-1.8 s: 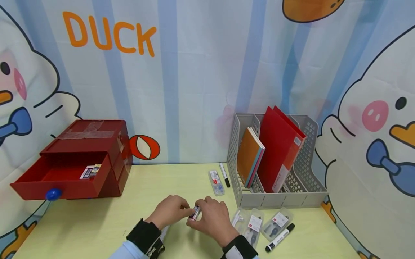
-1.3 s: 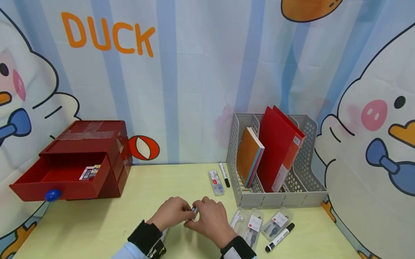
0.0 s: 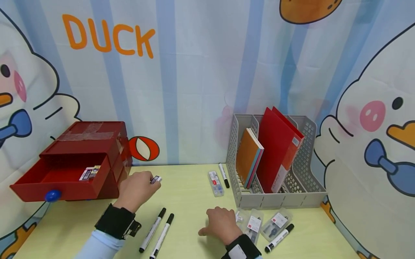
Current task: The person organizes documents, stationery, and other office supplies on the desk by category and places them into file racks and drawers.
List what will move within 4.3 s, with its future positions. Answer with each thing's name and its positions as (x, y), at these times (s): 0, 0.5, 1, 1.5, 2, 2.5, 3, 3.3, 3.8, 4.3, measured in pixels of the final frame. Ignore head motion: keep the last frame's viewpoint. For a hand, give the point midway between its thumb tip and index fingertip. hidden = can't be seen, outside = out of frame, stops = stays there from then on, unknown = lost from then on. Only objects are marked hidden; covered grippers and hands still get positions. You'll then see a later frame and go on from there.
small eraser in printed sleeve: (156, 180) (125, 161) (91, 160) (81, 169) (79, 173) (79, 173) (79, 173) (79, 173) hidden hidden
red drawer with blue knob: (61, 178) (61, 178) (61, 178) (61, 178) (61, 178) (61, 178) (61, 179) (64, 174) (77, 162) (76, 162)
left hand: (158, 182) (130, 166) (96, 165) (84, 169) (83, 167) (68, 173) (67, 192) (71, 184) (84, 165) (88, 175)

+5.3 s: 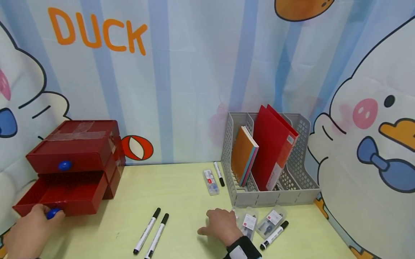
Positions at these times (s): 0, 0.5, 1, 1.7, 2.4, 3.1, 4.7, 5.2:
red drawer with blue knob: (62, 194) (59, 199) (56, 204) stops
white marker with black cap: (147, 231) (147, 231) (147, 231) (147, 231) (147, 231) (144, 225) (85, 197) hidden

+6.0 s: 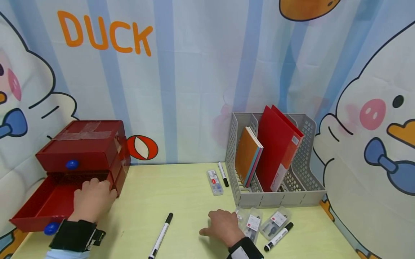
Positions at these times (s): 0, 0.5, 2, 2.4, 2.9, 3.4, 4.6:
white marker with black cap: (161, 235) (161, 235) (152, 215) (127, 197) (94, 189) (79, 192) hidden
left hand: (120, 188) (148, 202) (155, 213) (133, 200) (104, 193) (90, 192) unknown

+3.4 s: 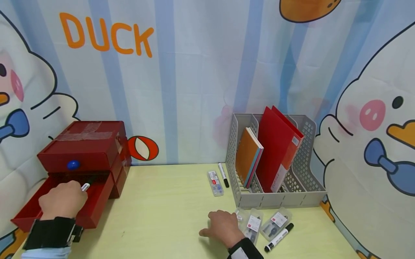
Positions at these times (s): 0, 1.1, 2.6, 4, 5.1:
white marker with black cap: (80, 192) hidden (95, 202) stops
white marker with black cap: (279, 237) (279, 237) (276, 241) (274, 232) (208, 223)
right hand: (206, 220) (206, 221) (279, 222) (271, 219) (211, 206)

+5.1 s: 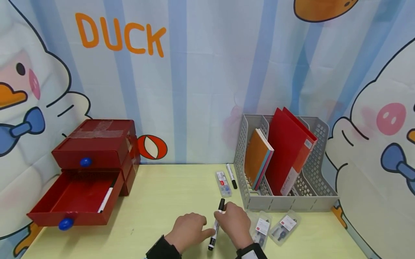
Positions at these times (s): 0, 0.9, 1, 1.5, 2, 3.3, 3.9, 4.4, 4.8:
white marker with black cap: (217, 224) (186, 209) (179, 205) (127, 188) (95, 190) hidden (102, 199) stops
left hand: (208, 222) (184, 209) (177, 206) (131, 193) (102, 194) (119, 185) (160, 195) (169, 204) (170, 203)
right hand: (219, 207) (218, 211) (219, 212) (220, 214) (220, 213) (223, 209) (228, 191) (229, 181) (228, 181)

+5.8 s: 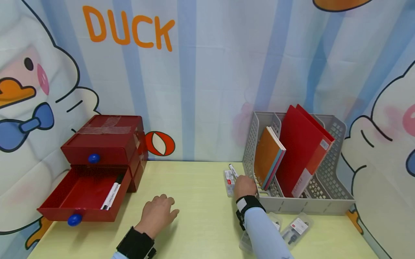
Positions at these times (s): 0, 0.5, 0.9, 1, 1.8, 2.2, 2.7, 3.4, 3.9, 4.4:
white marker with black cap: (235, 174) (231, 173) (208, 189) (204, 192) (189, 201) (178, 195) (143, 187) (99, 185) (105, 191) (106, 194)
left hand: (178, 202) (182, 202) (186, 198) (186, 197) (182, 202) (174, 197) (143, 192) (104, 191) (110, 193) (104, 194)
right hand: (238, 180) (237, 180) (223, 196) (220, 199) (219, 203) (227, 212) (227, 209) stops

